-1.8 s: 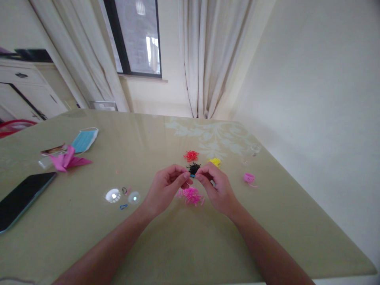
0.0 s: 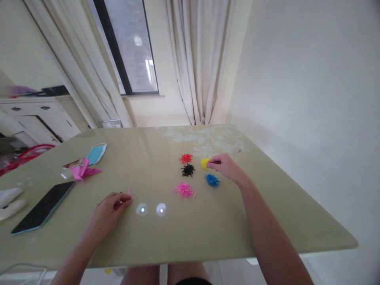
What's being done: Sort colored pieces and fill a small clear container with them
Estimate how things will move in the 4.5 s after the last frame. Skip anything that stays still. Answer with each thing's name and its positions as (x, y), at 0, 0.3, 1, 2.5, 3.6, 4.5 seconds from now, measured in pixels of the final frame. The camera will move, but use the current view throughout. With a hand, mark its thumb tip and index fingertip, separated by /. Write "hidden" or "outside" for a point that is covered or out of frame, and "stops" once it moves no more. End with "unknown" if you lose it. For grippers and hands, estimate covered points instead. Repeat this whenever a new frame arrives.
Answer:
small blue piece: hidden hidden (177, 169) (177, 173) (175, 172) (209, 173)
left hand: (129, 200)/(130, 201) (146, 185)/(146, 185) (177, 170)/(175, 171) (178, 174)/(179, 178) (177, 173)/(178, 177) (128, 196)/(132, 194)
right hand: (206, 165)/(207, 168) (208, 174)/(209, 176) (187, 169)/(187, 166) (183, 175)/(185, 180) (183, 175)/(184, 177) (212, 172)/(212, 174)

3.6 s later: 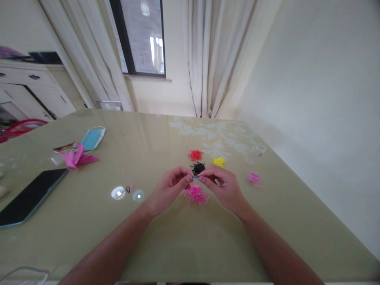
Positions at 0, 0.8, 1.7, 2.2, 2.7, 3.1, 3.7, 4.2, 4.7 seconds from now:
small blue piece: (196, 178) (226, 177) hidden hidden hidden hidden hidden hidden hidden
small black piece: (128, 189) hidden (198, 173) (199, 173) (200, 172) (198, 173) (200, 171) (205, 170) hidden
left hand: (194, 176)/(192, 179) (130, 192)/(134, 189) (200, 169)/(196, 168) (199, 173)/(199, 171) (199, 173)/(199, 170) (198, 172)/(198, 172) (197, 170)/(198, 172) (147, 171)/(146, 171) (142, 179)/(144, 183)
right hand: (199, 177)/(199, 179) (227, 175)/(227, 177) (200, 173)/(199, 169) (203, 172)/(201, 176) (204, 171)/(201, 175) (201, 175)/(198, 166) (205, 171)/(201, 170) (207, 168)/(202, 168) (200, 163)/(196, 163)

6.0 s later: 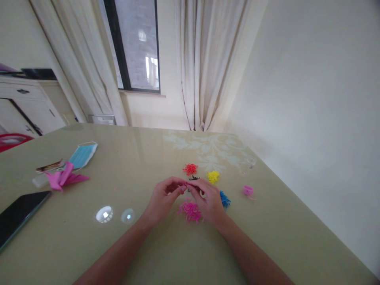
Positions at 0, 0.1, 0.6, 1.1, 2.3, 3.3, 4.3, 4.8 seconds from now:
small pink piece: (186, 186) (186, 187) (186, 185) (186, 186) (186, 185) (186, 185) (193, 203) hidden
left hand: (186, 186)/(186, 185) (186, 186)/(186, 185) (185, 185)/(186, 184) (184, 186)/(186, 184) (184, 184)/(184, 186) (184, 184)/(184, 186) (118, 181)/(121, 180) (118, 181)/(123, 181)
right hand: (189, 187)/(185, 185) (189, 186)/(185, 184) (189, 186)/(184, 184) (188, 187)/(185, 185) (191, 186)/(188, 187) (191, 187)/(188, 188) (193, 204)/(194, 205) (195, 197)/(193, 198)

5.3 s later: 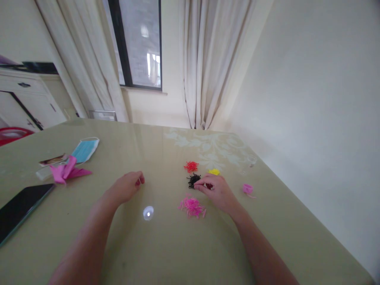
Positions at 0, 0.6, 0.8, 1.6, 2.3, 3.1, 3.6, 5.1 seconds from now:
left hand: (134, 185)/(140, 184) (187, 178)/(186, 177) (189, 181)/(188, 182) (190, 183)/(190, 181) (190, 184)/(189, 187) (189, 183)/(189, 185) (189, 184)/(190, 187) (205, 224)/(209, 199)
right hand: (196, 186)/(193, 187) (185, 186)/(185, 182) (186, 186)/(186, 188) (192, 182)/(189, 182) (192, 184)/(191, 187) (193, 183)/(191, 188) (192, 183)/(191, 188) (248, 160)/(260, 158)

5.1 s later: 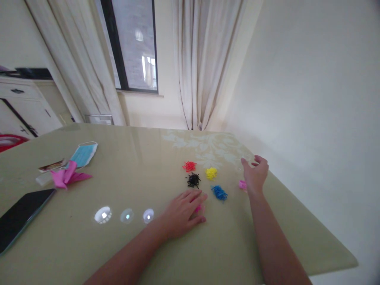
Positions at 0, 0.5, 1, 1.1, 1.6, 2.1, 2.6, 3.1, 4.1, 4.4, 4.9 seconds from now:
small clear container: (252, 162) (247, 162) (232, 158) (212, 163) (157, 160) (168, 171) stops
pile of pink pieces: (199, 208) (199, 208) (199, 208) (199, 208) (199, 208) (191, 203) (188, 205) (188, 200) (177, 197) (181, 198) (189, 201)
left hand: (205, 220)/(207, 197) (207, 211)/(211, 208) (198, 194)/(199, 180) (192, 188)/(189, 170) (162, 171)/(158, 164) (171, 184)/(170, 172) (173, 190)/(162, 155) (167, 185)/(170, 171) (176, 177)/(188, 182) (181, 179)/(188, 187) (187, 180)/(195, 180)
right hand: (243, 158)/(254, 156) (238, 161)/(244, 162) (222, 159)/(226, 155) (203, 168)/(207, 161) (189, 194)/(191, 183) (188, 218)/(182, 198) (184, 206)/(182, 207) (185, 201)/(183, 204) (177, 200)/(170, 187) (180, 200)/(176, 197) (194, 204)/(188, 203)

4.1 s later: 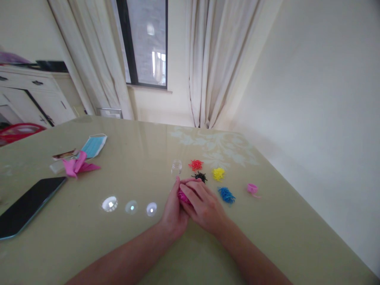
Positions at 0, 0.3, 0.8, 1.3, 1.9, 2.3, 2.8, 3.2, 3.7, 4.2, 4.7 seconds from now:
pile of pink pieces: (184, 197) (187, 198) (195, 202) (191, 202) (188, 202) stops
pinch of pink pieces: hidden hidden hidden hidden (195, 198) (200, 187) (186, 159) (181, 166) (183, 167) (182, 167) hidden
left hand: (183, 176)/(194, 181) (187, 177)/(194, 187) (194, 179)/(202, 179) (183, 174)/(188, 171) (185, 175)/(182, 169) (187, 177)/(185, 173) (187, 178)/(184, 174) (186, 177)/(184, 175) (187, 177)/(184, 175) (186, 177)/(183, 174) (187, 177)/(184, 169)
right hand: (183, 199)/(176, 185) (186, 200)/(181, 196) (199, 205)/(193, 203) (197, 212)/(194, 195) (195, 199)/(192, 202) (199, 187)/(197, 188) (187, 160)/(188, 163) (183, 164)/(184, 164) (188, 161)/(183, 165) (185, 161)/(182, 164) (190, 155)/(188, 157)

